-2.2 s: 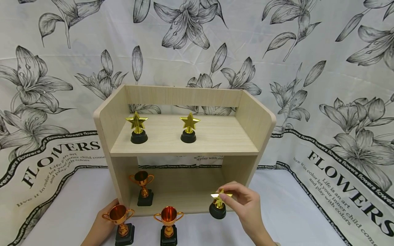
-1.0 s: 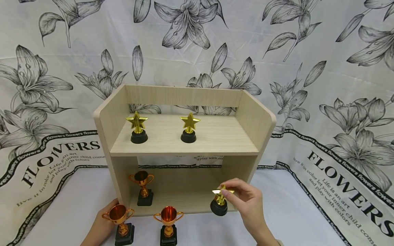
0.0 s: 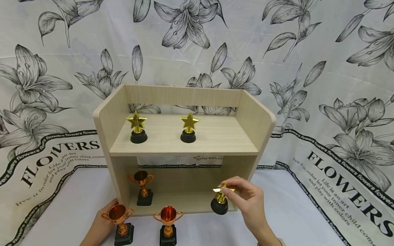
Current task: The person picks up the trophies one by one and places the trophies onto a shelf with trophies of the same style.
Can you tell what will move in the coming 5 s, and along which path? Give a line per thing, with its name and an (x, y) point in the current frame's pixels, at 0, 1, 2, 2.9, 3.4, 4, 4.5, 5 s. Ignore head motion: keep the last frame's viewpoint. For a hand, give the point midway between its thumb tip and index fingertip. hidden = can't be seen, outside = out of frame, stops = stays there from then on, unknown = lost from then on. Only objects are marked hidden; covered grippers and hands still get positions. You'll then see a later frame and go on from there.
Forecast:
gold star trophy: (221, 199) (222, 196) (222, 195) (221, 193) (222, 193) (220, 191) (220, 190) (219, 189)
right hand: (229, 187) (230, 185) (230, 183) (229, 181) (228, 181) (228, 180) (227, 179) (225, 177)

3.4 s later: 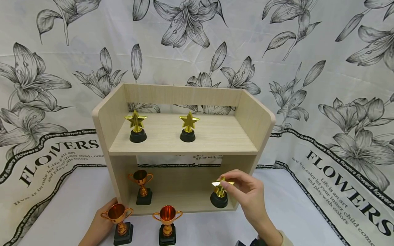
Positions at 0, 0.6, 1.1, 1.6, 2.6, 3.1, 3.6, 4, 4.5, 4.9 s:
gold star trophy: (221, 192) (220, 191) (219, 190) (218, 188) (217, 182) (220, 179) (222, 175) (224, 171) (226, 166) (227, 164)
right hand: (228, 181) (227, 179) (226, 178) (225, 176) (225, 170) (228, 168) (231, 163) (233, 158) (235, 153) (237, 151)

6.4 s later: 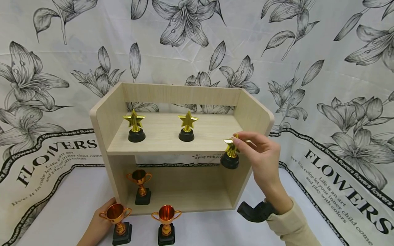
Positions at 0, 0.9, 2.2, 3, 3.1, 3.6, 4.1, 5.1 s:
gold star trophy: (231, 152) (233, 143) (232, 129) stops
right hand: (241, 138) (243, 129) (244, 116) (240, 114) (239, 115) (240, 115) (240, 115) (244, 114)

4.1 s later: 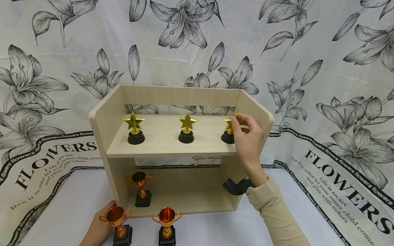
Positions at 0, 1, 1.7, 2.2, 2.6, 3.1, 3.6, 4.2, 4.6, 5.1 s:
right hand: (239, 116) (243, 115) (250, 123) (251, 136) (250, 146) (247, 161) (240, 171) (224, 177) (212, 181) (198, 187)

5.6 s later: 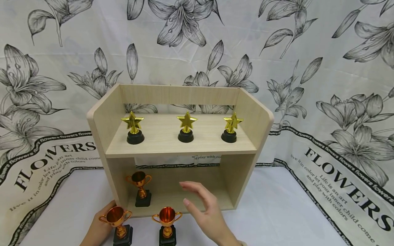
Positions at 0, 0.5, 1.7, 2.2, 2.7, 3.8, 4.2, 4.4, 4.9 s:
copper cup trophy: (167, 227) (167, 227) (167, 226) (167, 227) (168, 226) (171, 215) (170, 212) stops
right hand: (190, 191) (180, 198) (169, 214) (168, 214) (169, 212) (173, 203) (172, 201) (172, 201) (173, 198)

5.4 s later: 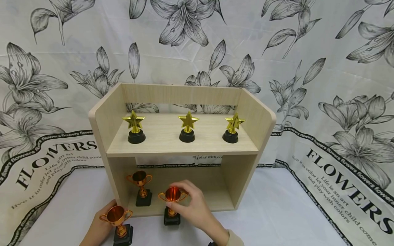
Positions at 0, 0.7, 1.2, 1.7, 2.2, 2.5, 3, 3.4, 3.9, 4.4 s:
copper cup trophy: (172, 206) (175, 200) (178, 195) (180, 192) (180, 189) stops
right hand: (174, 193) (177, 188) (181, 183) (183, 179) (184, 176) (183, 174) stops

